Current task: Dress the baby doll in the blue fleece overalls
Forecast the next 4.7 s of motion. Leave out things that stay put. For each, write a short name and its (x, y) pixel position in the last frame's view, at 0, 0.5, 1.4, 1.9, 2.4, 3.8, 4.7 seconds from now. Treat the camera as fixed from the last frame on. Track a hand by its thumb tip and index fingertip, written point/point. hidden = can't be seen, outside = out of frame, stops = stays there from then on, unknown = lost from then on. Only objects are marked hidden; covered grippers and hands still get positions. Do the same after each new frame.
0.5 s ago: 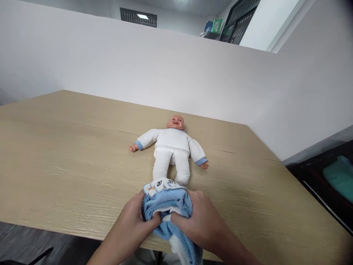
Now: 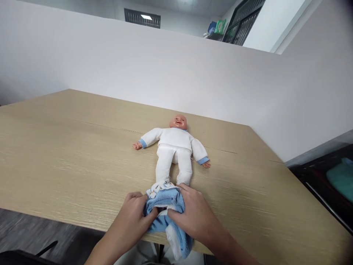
blue fleece overalls with elephant bib: (167, 211) (167, 208) (176, 190) (179, 190) (187, 191) (191, 187) (189, 198)
left hand: (157, 205)/(155, 210) (156, 205)/(160, 191) (158, 189)/(158, 164) (176, 183)/(173, 169) (184, 189)/(195, 177) (184, 197)/(189, 200) (191, 194)/(190, 187)
right hand: (173, 209)/(170, 203) (172, 209)/(167, 188) (186, 194)/(179, 175) (195, 188)/(186, 178) (206, 198)/(190, 185) (208, 185)/(197, 183) (193, 203)/(196, 189)

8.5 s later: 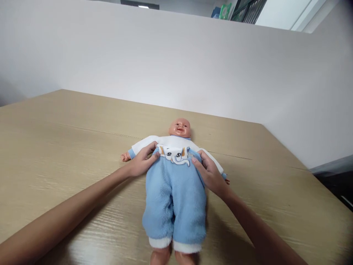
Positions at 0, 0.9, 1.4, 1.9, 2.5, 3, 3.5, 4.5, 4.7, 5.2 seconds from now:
blue fleece overalls with elephant bib: (175, 191) (173, 189) (172, 188) (172, 194) (171, 195) (170, 193) (170, 195) (168, 190) stops
baby doll in white top: (176, 171) (175, 170) (175, 169) (173, 173) (173, 173) (173, 173) (173, 173) (173, 173) (172, 172) (169, 171)
left hand: (164, 151)/(161, 154) (152, 169)/(155, 166) (155, 162)/(153, 163) (153, 157)/(152, 160) unknown
right hand: (191, 157)/(192, 163) (196, 178)/(190, 168) (197, 167)/(195, 169) unknown

